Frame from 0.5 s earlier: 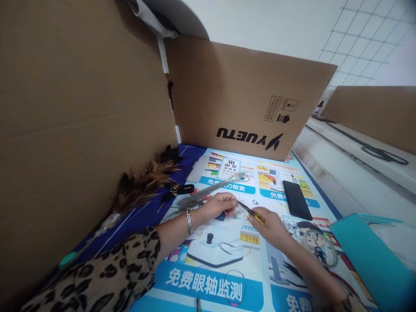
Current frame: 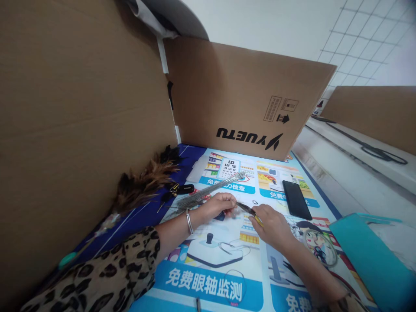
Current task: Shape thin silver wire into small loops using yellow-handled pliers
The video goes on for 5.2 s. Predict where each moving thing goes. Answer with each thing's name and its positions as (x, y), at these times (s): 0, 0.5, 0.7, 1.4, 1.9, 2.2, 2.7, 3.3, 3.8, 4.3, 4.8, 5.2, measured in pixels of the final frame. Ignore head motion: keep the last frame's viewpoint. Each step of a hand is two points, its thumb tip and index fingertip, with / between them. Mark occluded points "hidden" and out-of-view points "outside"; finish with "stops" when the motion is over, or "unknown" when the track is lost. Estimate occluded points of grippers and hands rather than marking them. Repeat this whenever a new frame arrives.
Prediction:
right hand: (253, 218)/(253, 210) (253, 217)/(253, 211) (252, 217)/(253, 212) (250, 218)/(249, 218) (253, 219)/(252, 210) (253, 218)/(252, 210) (253, 217)/(251, 212) (252, 218)/(250, 214) (253, 220)/(252, 212) (253, 219)/(252, 213) (253, 220)/(251, 215) (251, 221)/(249, 217)

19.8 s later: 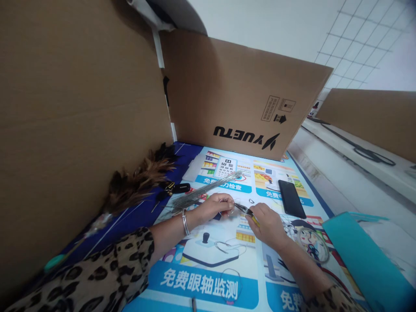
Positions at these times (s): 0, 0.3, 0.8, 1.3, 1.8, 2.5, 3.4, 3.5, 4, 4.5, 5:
left hand: (234, 206)/(232, 209) (234, 206)/(232, 209) (234, 204)/(231, 209) (234, 202)/(231, 208) (234, 204)/(232, 208) (235, 205)/(232, 208) (234, 202)/(231, 207) (234, 202)/(231, 207) (234, 202)/(231, 207) (234, 201)/(231, 206) (233, 198)/(230, 203)

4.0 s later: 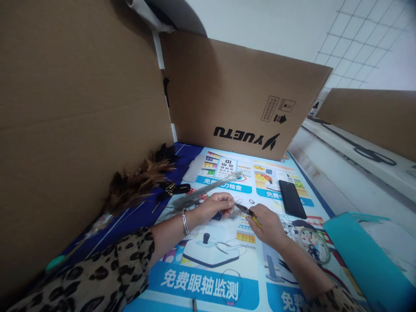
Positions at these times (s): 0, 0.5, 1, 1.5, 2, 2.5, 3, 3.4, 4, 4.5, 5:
left hand: (235, 202)/(231, 208) (234, 202)/(231, 206) (233, 198)/(230, 203) (232, 197)/(230, 202) (233, 198)/(230, 203) (233, 198)/(230, 204) (232, 198)/(233, 200) (235, 204)/(234, 203) (233, 199)/(232, 202) (231, 194)/(229, 199) (233, 198)/(231, 203)

